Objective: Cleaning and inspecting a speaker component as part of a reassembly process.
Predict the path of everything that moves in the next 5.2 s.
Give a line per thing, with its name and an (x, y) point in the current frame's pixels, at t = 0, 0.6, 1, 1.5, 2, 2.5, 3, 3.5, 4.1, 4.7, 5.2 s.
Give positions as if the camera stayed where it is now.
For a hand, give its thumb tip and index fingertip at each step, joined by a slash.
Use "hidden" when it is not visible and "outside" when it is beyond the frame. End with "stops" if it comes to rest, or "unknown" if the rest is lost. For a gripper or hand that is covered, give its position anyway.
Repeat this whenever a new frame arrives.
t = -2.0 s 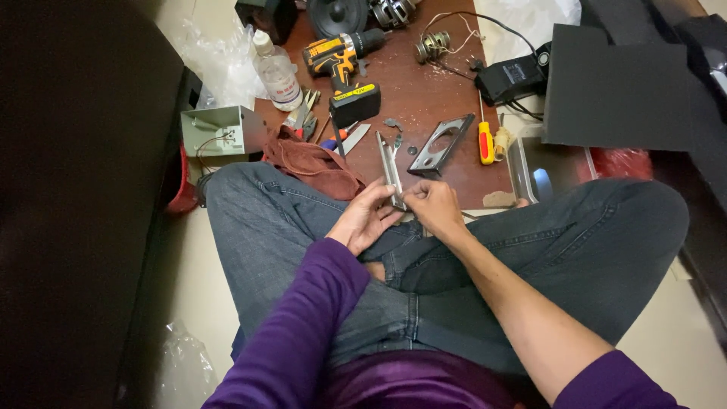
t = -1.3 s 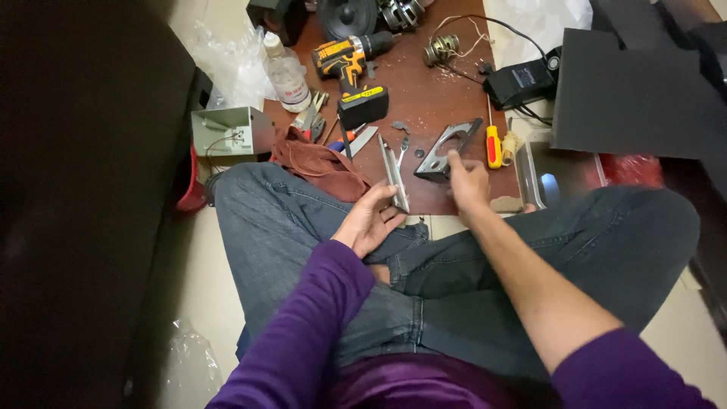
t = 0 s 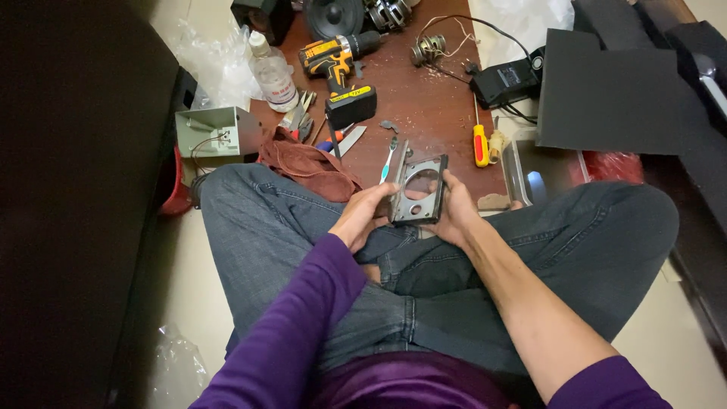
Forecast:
silver metal mesh speaker grille: (400, 180) (402, 180) (401, 181) (420, 177) (415, 177) (400, 181) stops
plastic speaker front frame with round cutout: (420, 191) (420, 193) (418, 195) (431, 184) (423, 184) (413, 188) (410, 184) (412, 186) (403, 184) (398, 191) (399, 191)
left hand: (403, 186)/(396, 187) (402, 168)/(399, 184) (404, 179)/(396, 185) (422, 210)/(398, 173) (428, 209)/(388, 175) (418, 191)/(398, 186) (403, 161)/(397, 178) (413, 168)/(400, 186) (390, 165)/(399, 180) (371, 174)/(404, 185) (369, 176)/(401, 187)
right hand: (448, 169)/(435, 187) (447, 172)/(434, 190) (446, 172)/(433, 190) (451, 162)/(427, 166) (441, 172)/(426, 165) (429, 166)/(408, 166) (428, 156)/(416, 172) (427, 161)/(405, 171) (392, 159)/(407, 171) (370, 181)/(422, 158) (369, 179)/(423, 159)

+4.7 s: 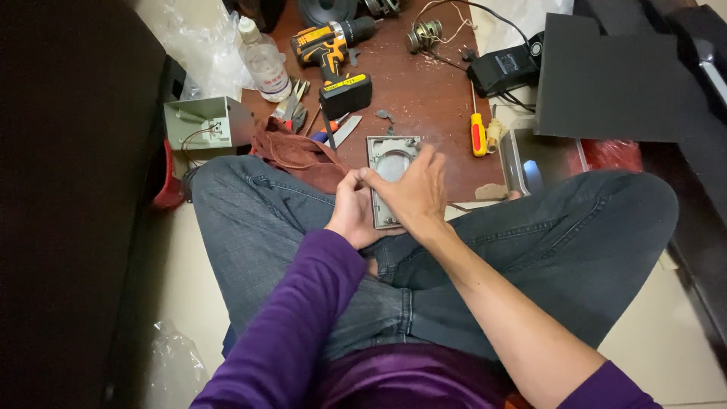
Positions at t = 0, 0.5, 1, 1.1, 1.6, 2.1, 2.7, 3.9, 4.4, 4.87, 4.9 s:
plastic speaker front frame with round cutout: (394, 182) (395, 181) (393, 179) (395, 180) (394, 180) (397, 180) (419, 175) (423, 181) (413, 179) (420, 184) (421, 184)
left hand: (366, 165)/(401, 175) (365, 167)/(398, 178) (367, 164)/(397, 173) (366, 161)/(392, 171) (365, 164)/(397, 176) (365, 163)/(392, 176) (374, 159)/(398, 174) (418, 159)/(410, 172) (411, 152)/(401, 165) (421, 170)/(382, 162) (421, 171)/(381, 162)
right hand: (366, 172)/(419, 147) (365, 170)/(420, 149) (361, 166)/(419, 140) (366, 166)/(422, 139) (362, 171)/(422, 141) (368, 172)/(423, 142) (428, 150)/(422, 153) (442, 153)/(418, 159) (427, 156)/(408, 167) (435, 157)/(419, 166) (434, 158)/(420, 166)

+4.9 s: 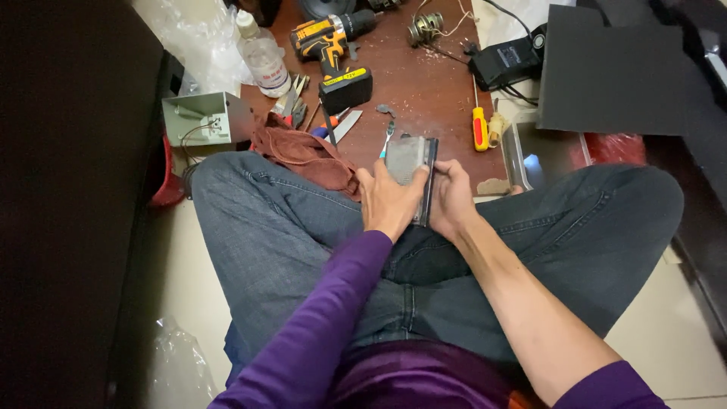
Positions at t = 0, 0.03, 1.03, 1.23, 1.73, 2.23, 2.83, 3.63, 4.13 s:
silver metal mesh speaker grille: (407, 170) (407, 170) (404, 169) (402, 169) (411, 185) (407, 178) stops
plastic speaker front frame with round cutout: (423, 182) (424, 182) (409, 168) (406, 168) (412, 182) (395, 178) stops
left hand: (424, 167)/(384, 159) (424, 169)/(382, 159) (418, 183)/(372, 141) (418, 183)/(370, 143) (399, 170)/(397, 177) (398, 177)/(390, 171) (386, 180)/(387, 171) stops
right hand: (437, 154)/(421, 163) (437, 156)/(422, 163) (434, 167)/(434, 155) (436, 129)/(421, 130) (420, 150)/(431, 139) (396, 179)/(413, 163) (391, 185)/(419, 162) stops

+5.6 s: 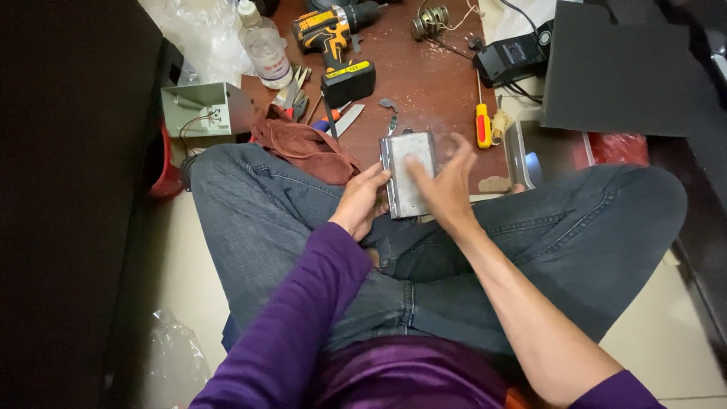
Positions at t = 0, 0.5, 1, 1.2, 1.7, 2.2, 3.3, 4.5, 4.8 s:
plastic speaker front frame with round cutout: (404, 176) (417, 183) (416, 184) (415, 184) (424, 172) (430, 176) (433, 180) stops
left hand: (391, 170)/(388, 160) (409, 180)/(400, 170) (415, 180)/(400, 165) (404, 171)/(394, 166) (434, 190)/(410, 173) (436, 183)/(407, 166) (437, 187)/(404, 165) (429, 192)/(403, 172) (428, 189)/(402, 171)
right hand: (406, 157)/(452, 135) (409, 166)/(432, 158) (407, 167)/(431, 160) (408, 166)/(432, 159) (442, 142)/(435, 151) (456, 126)/(418, 142) (469, 133)/(417, 151) (444, 153)/(432, 169) (439, 149)/(433, 168)

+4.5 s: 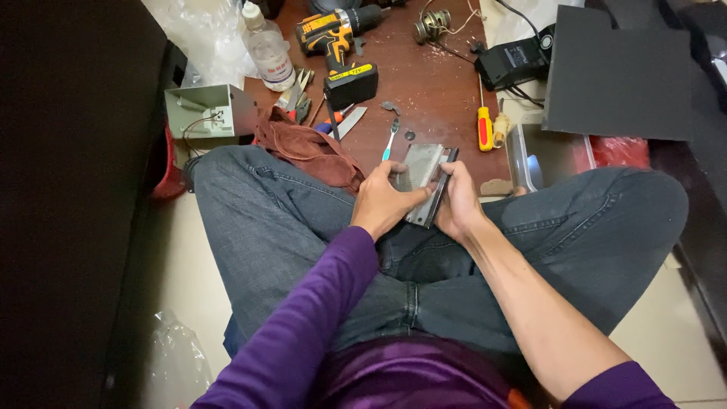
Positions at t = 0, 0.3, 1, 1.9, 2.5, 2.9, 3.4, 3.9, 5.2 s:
silver metal mesh speaker grille: (419, 176) (418, 175) (418, 175) (422, 177) (411, 176) (415, 174) (420, 181) (421, 186) (405, 186)
plastic speaker front frame with round cutout: (431, 187) (429, 186) (432, 185) (431, 185) (417, 177) (417, 177) (420, 184) (419, 191) (407, 189)
left hand: (429, 194)/(403, 174) (429, 191)/(403, 173) (432, 193)/(401, 170) (436, 194)/(405, 160) (423, 179)/(412, 163) (403, 191)/(405, 187) (408, 199)/(411, 182) (404, 201)/(407, 188) (413, 149)/(403, 161)
right hand: (444, 156)/(432, 172) (440, 152)/(434, 171) (454, 142)/(423, 164) (458, 142)/(424, 165) (440, 147)/(424, 166) (421, 156)/(439, 144) (428, 162)/(441, 144) (426, 171)/(430, 152) (408, 179)/(418, 179)

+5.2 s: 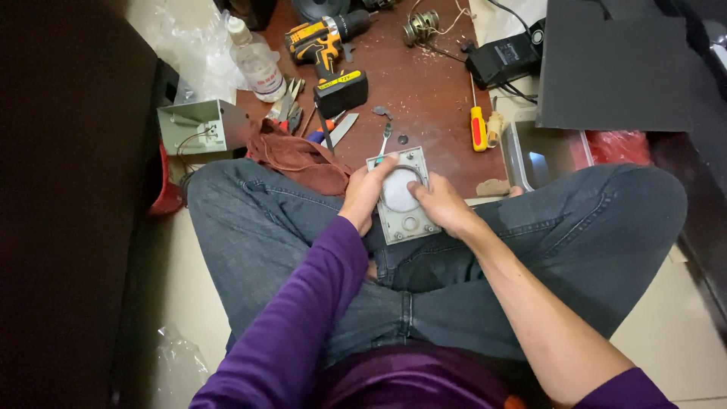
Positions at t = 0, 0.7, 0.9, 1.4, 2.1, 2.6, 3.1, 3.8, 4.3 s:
silver metal mesh speaker grille: (401, 192) (402, 197) (401, 199) (398, 202) stops
plastic speaker front frame with round cutout: (403, 195) (404, 201) (402, 203) (398, 207) (403, 207) stops
left hand: (406, 155)/(398, 167) (392, 160)/(385, 165) (395, 161)/(385, 162) (386, 165)/(386, 164) (376, 178)/(387, 170) (379, 165)/(386, 167) (378, 166)/(380, 167) (376, 165)/(374, 161) (367, 162)/(371, 167)
right hand: (403, 185)/(415, 184) (411, 159)/(413, 168) (407, 160)/(406, 165) (415, 173)/(408, 172) (417, 168)/(408, 163) (417, 174)/(413, 172) (417, 176)/(415, 180) (420, 173)/(417, 187) (412, 177)/(420, 177)

